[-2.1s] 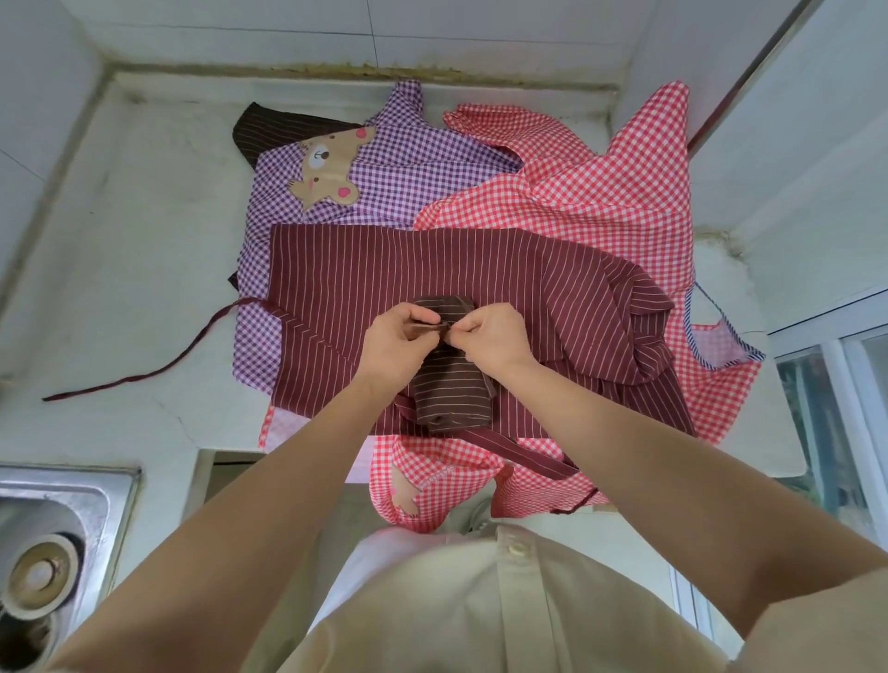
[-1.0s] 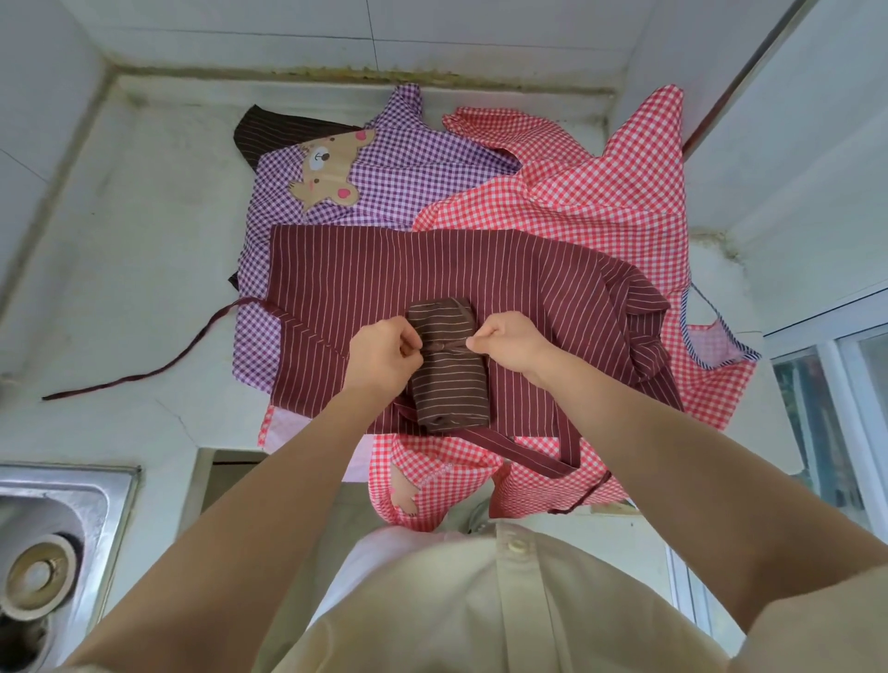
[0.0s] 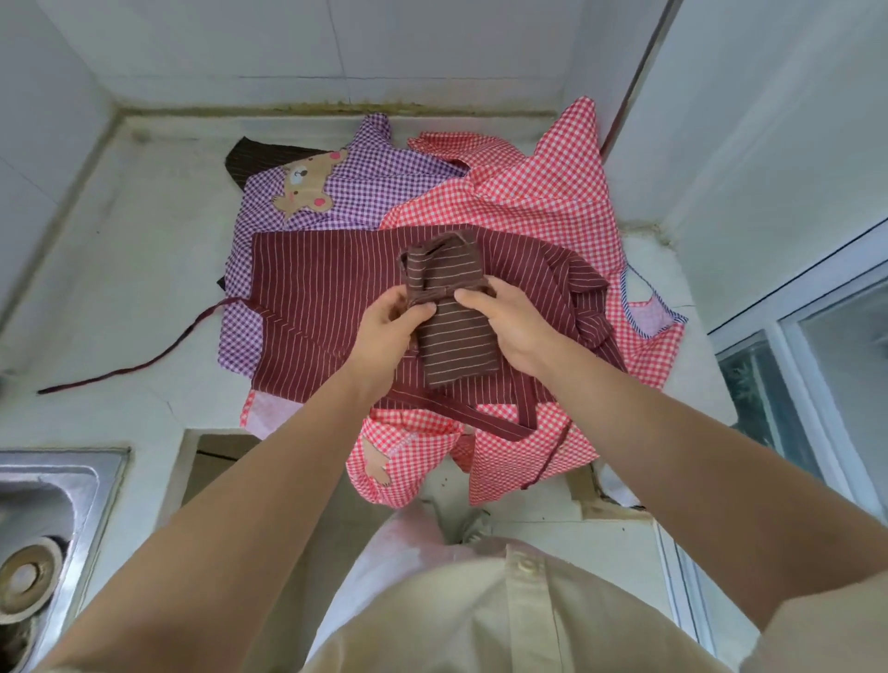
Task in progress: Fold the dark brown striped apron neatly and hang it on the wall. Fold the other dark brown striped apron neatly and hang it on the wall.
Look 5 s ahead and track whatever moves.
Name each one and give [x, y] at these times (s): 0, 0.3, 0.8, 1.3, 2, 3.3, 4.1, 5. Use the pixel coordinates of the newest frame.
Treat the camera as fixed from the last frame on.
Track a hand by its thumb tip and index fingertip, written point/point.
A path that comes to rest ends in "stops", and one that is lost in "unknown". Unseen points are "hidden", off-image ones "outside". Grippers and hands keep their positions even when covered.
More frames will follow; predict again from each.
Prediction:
dark brown striped apron: [450, 308] [564, 276] [867, 243] outside outside outside outside hidden
maroon striped apron: [382, 284] [382, 284] [382, 284] [382, 284] [382, 284] [382, 284] [382, 284] [425, 321]
left hand: [430, 307]/[433, 296] [563, 265]/[568, 234] outside outside unknown
right hand: [457, 294]/[452, 286] [580, 263]/[581, 241] outside outside unknown

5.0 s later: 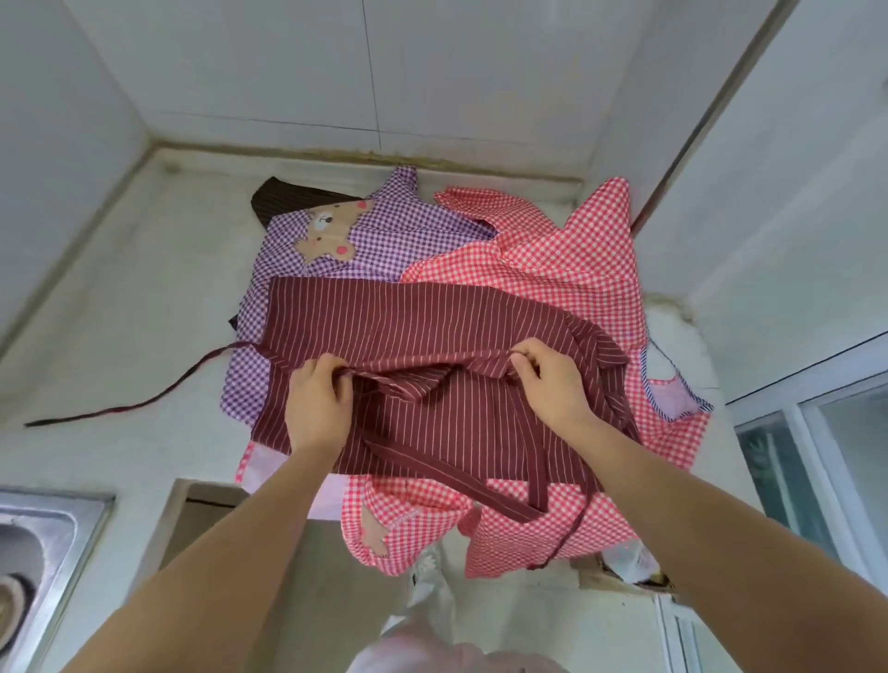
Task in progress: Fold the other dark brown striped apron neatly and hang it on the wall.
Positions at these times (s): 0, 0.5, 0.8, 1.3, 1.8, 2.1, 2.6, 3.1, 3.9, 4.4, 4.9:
maroon striped apron: [437, 382] [525, 656] outside outside outside outside outside outside outside outside outside
left hand: [340, 371]/[342, 367] [404, 509]/[416, 527] outside [559, 669]/outside [465, 647]/[446, 611] outside outside outside outside [428, 659]/[451, 656] outside/[378, 636]
right hand: [517, 352]/[510, 353] [577, 555]/[590, 584] outside outside/[555, 656] outside [596, 669]/[563, 631] outside outside outside outside outside

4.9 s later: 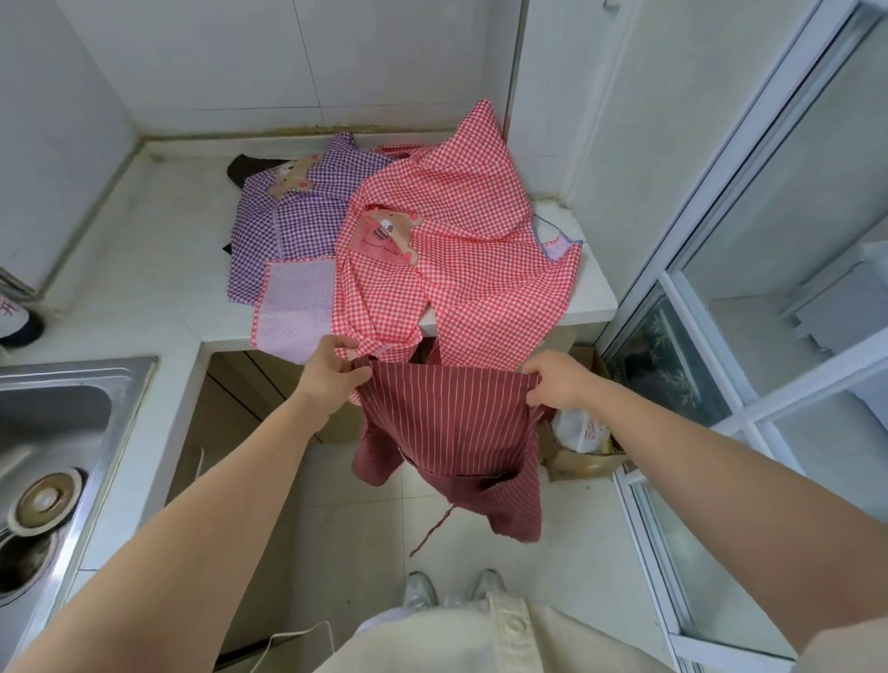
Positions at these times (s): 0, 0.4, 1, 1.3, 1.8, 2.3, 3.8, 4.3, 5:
maroon striped apron: [451, 433] [450, 438] [440, 431] [444, 428] [445, 444] [451, 511] [469, 487] [451, 457] [457, 417]
left hand: [366, 371]/[357, 351] [380, 413]/[395, 405] [374, 412]/[383, 407] [384, 398]/[394, 395] [358, 406]/[357, 399] [364, 532]/[361, 531] [405, 403]/[424, 424] [440, 395]/[449, 368] [451, 341]/[464, 347]
right hand: [527, 403]/[518, 394] [544, 368]/[518, 365] [532, 370]/[532, 359] [545, 354]/[538, 346] [529, 391]/[525, 382] [550, 526]/[546, 522] [482, 451]/[470, 450] [453, 398]/[446, 378] [486, 410]/[475, 401]

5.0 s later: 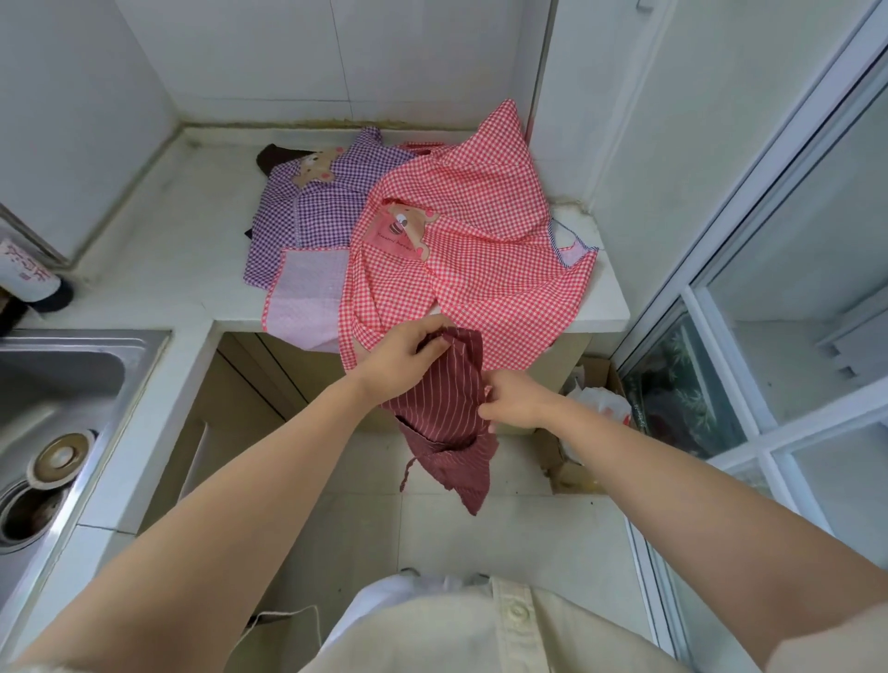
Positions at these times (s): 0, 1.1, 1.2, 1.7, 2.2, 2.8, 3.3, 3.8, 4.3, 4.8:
maroon striped apron: [447, 413] [462, 415] [436, 394] [401, 351] [406, 408] [434, 435] [434, 326] [381, 252] [376, 243] [393, 244]
left hand: [446, 337]/[458, 343] [435, 349]/[436, 350] [416, 327]/[414, 329] [407, 315]/[398, 320] [443, 342]/[451, 347] [404, 377]/[409, 369] [345, 271]/[351, 282] [315, 170]/[307, 180] [376, 175]/[372, 168] [360, 168]/[357, 170]
right hand: [479, 409]/[468, 400] [475, 379]/[479, 378] [480, 371]/[488, 374] [462, 340]/[478, 339] [440, 371]/[443, 375] [524, 400]/[525, 403] [475, 248]/[471, 249] [401, 151]/[402, 154] [381, 173]/[385, 174] [470, 204]/[476, 214]

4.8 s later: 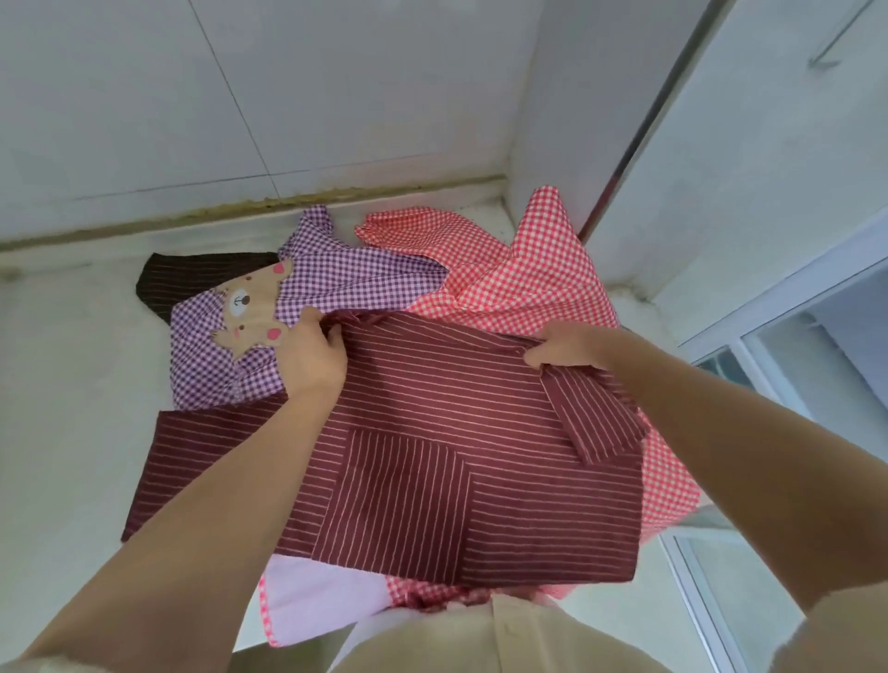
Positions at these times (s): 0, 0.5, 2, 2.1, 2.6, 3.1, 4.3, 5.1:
maroon striped apron: [423, 451] [446, 455] [457, 457] [460, 460] [450, 456] [452, 457] [506, 432] [446, 438]
left hand: [333, 323]/[327, 322] [471, 361]/[487, 318] [507, 370]/[503, 367] [505, 366]/[503, 365] [488, 342]/[477, 331] [481, 353]/[488, 337] [578, 334]/[571, 315] [375, 439]/[365, 410]
right hand: [525, 364]/[528, 364] [559, 365]/[572, 373] [524, 390]/[551, 343] [523, 376]/[532, 345] [622, 382]/[616, 379] [608, 403]/[611, 407] [642, 488]/[615, 475] [477, 415]/[461, 367]

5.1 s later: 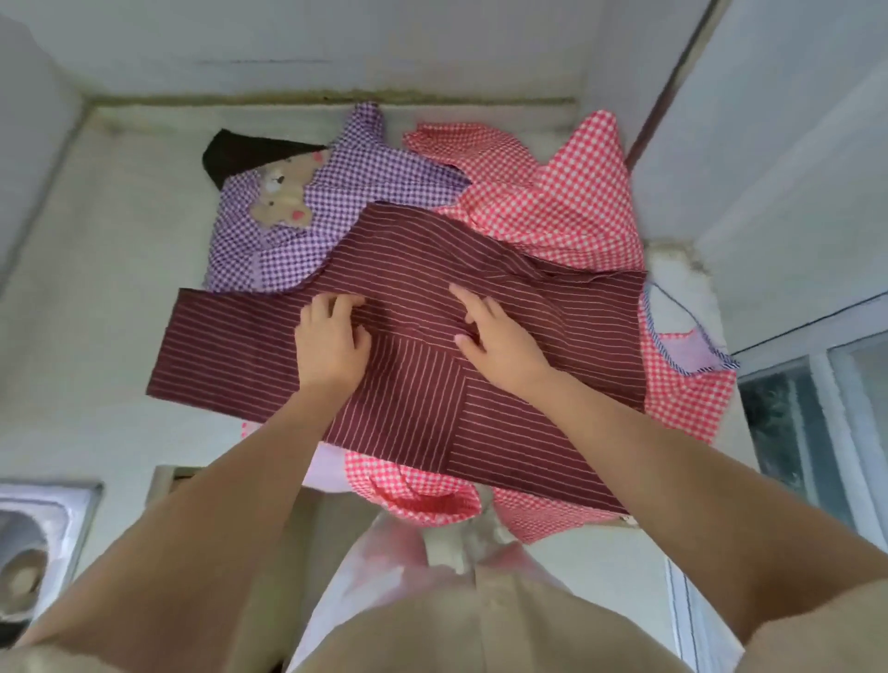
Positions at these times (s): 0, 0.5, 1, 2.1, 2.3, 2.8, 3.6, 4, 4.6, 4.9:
maroon striped apron: [423, 347] [410, 339] [393, 324] [385, 327] [382, 328] [369, 348] [336, 342] [326, 358] [323, 352] [319, 340]
left hand: [356, 329]/[354, 301] [225, 329]/[182, 311] [200, 327]/[226, 351] [166, 348]/[143, 336] [137, 356]/[117, 328] [239, 313]/[244, 296] [255, 294]/[245, 297] [302, 300]/[302, 268] [312, 296]/[307, 245] [302, 270]/[296, 222]
right hand: [457, 332]/[454, 281] [319, 336]/[323, 283] [314, 366]/[319, 297] [307, 370]/[304, 294] [296, 377]/[304, 293] [329, 291]/[335, 244] [321, 222]/[320, 211] [336, 255]/[354, 242] [349, 179]/[353, 195] [343, 99]/[351, 66]

